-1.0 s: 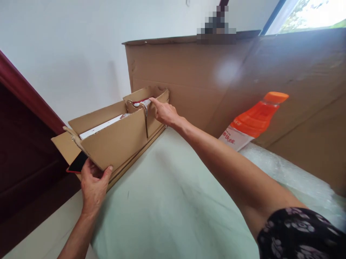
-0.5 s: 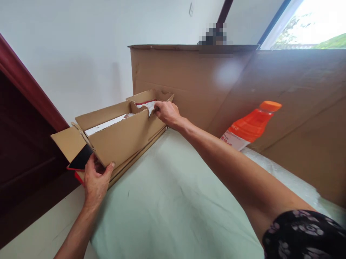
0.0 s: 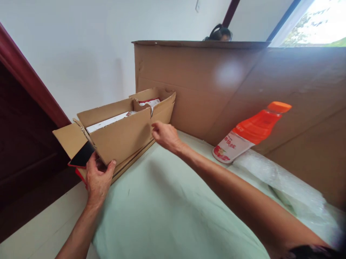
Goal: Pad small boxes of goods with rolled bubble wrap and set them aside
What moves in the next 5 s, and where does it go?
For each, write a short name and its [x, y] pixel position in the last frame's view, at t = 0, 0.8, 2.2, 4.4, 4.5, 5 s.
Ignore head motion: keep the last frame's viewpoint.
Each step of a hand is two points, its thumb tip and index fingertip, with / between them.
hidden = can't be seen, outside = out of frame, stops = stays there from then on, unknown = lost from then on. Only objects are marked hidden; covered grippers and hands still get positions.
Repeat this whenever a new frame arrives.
long cardboard box with white contents: [118, 135] [177, 164] stops
cardboard box of white and purple packs: hidden hidden hidden outside [285, 247] [273, 236]
bubble wrap sheet: hidden [313, 245] [321, 237] hidden outside outside
left hand: [113, 160]/[99, 151] [151, 205]/[137, 180] outside/[269, 254] [239, 258]/[217, 232] [235, 245]/[212, 219] [227, 239]/[206, 214]
right hand: [153, 129]/[150, 122] [210, 237]/[201, 222] [281, 225]/[273, 211] outside outside outside

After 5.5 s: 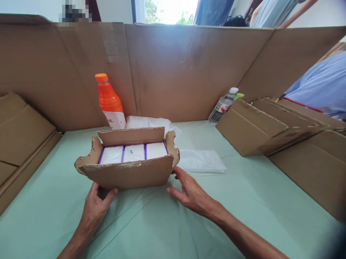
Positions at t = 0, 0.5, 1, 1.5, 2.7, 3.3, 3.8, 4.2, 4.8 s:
cardboard box of white and purple packs: [129, 163] [146, 141] [146, 142] [146, 142] [149, 141] [149, 141] [149, 141] [152, 146] [148, 157]
bubble wrap sheet: [201, 161] [201, 161] [192, 181] [163, 198] [162, 198] [139, 216] [144, 215] [140, 214] [140, 212]
left hand: [117, 185]/[109, 179] [128, 162]/[120, 153] [120, 200]/[114, 184] [127, 168]/[119, 154] [134, 191]/[139, 180] [95, 237]/[107, 224] [118, 210]/[126, 200] [126, 165]/[123, 150] [129, 217]/[138, 208]
right hand: [173, 184]/[169, 166] [179, 163]/[177, 149] [181, 195]/[176, 193] [175, 164]/[175, 149] [184, 188]/[183, 185] [203, 219]/[193, 207] [188, 195]/[182, 186] [170, 161]/[172, 151] [156, 214]/[147, 203]

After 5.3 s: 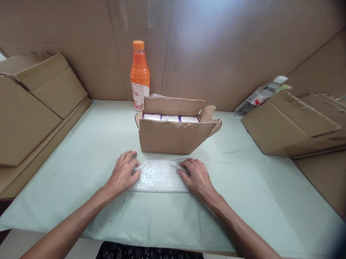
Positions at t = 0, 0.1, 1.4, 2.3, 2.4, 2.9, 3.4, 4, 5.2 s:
cardboard box of white and purple packs: [174, 130] [174, 130] [174, 130] [174, 130] [174, 130] [174, 130] [174, 130] [178, 126] [87, 95]
bubble wrap sheet: [159, 176] [161, 176] [155, 177] [171, 112] [171, 112] [170, 122] [170, 120] [71, 82] [71, 82]
left hand: [136, 168]/[138, 165] [136, 168]/[138, 167] [131, 173]/[130, 172] [145, 103]/[152, 110] [146, 102]/[152, 108] [143, 118]/[155, 120] unknown
right hand: [181, 168]/[181, 166] [182, 168]/[182, 168] [174, 172]/[177, 174] [202, 111]/[200, 114] [201, 109]/[199, 113] [199, 118]/[199, 122] [196, 110]/[193, 117] [196, 137]/[198, 134] [96, 122]/[104, 109]

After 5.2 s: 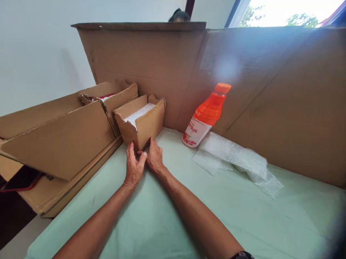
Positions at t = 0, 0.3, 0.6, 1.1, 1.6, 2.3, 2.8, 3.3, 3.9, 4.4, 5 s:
cardboard box of red snack bags: hidden hidden hidden hidden hidden hidden [267, 241] [269, 240] [288, 250] [336, 238] [317, 227]
bubble wrap strip: [235, 153] [235, 153] [235, 153] [235, 153] [235, 153] [235, 153] [235, 153] [272, 172] outside stops
left hand: [145, 152]/[134, 140] [143, 154]/[134, 143] [138, 153]/[130, 145] [195, 242]/[198, 223] outside outside/[202, 249] [195, 240]/[182, 229] [198, 239]/[183, 227] [208, 243]/[186, 217] [221, 208]/[207, 185] [213, 224]/[198, 191]
right hand: [140, 150]/[150, 137] [140, 147]/[148, 136] [140, 172]/[142, 160] outside outside outside [275, 192]/[268, 179] [290, 167]/[274, 166] outside outside/[297, 232] outside

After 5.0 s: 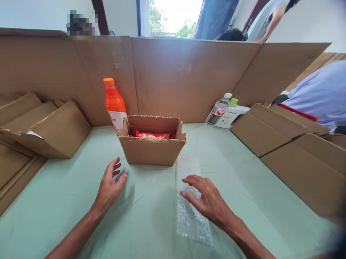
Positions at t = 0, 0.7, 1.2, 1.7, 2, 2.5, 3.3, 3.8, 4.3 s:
bubble wrap strip: [191, 201] [191, 201] [191, 198] [159, 219] [157, 208] [156, 198] [156, 199] [155, 214] [144, 222]
left hand: [127, 172]/[120, 158] [132, 159]/[125, 149] [183, 229]/[186, 227] [148, 258]/outside [151, 240]/[156, 241] [150, 230]/[158, 217] [149, 206]/[152, 201] [142, 215]/[146, 208] [140, 223]/[135, 199]
right hand: [183, 188]/[181, 179] [190, 173]/[186, 163] [190, 171]/[188, 165] [164, 187]/[160, 175] [177, 220]/[166, 196] [170, 208]/[165, 192] [165, 219]/[158, 211] [164, 227]/[159, 215] [158, 222]/[153, 217]

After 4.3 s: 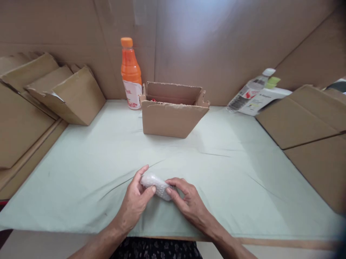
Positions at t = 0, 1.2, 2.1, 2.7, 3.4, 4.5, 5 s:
cardboard box of red snack bags: [172, 113] [168, 124] [163, 125] [186, 126] [24, 141] hidden [80, 132]
bubble wrap strip: [156, 186] hidden [159, 134] [159, 134] hidden hidden hidden
cardboard box with red packets: [322, 169] [322, 169] [322, 169] [322, 169] [322, 169] [322, 169] [287, 161]
left hand: [153, 186]/[147, 168] [145, 140]/[156, 139] [123, 151]/[119, 133] [156, 150]/[147, 134] [44, 170]/[17, 170] [151, 178]/[152, 167] [166, 184]/[174, 174]

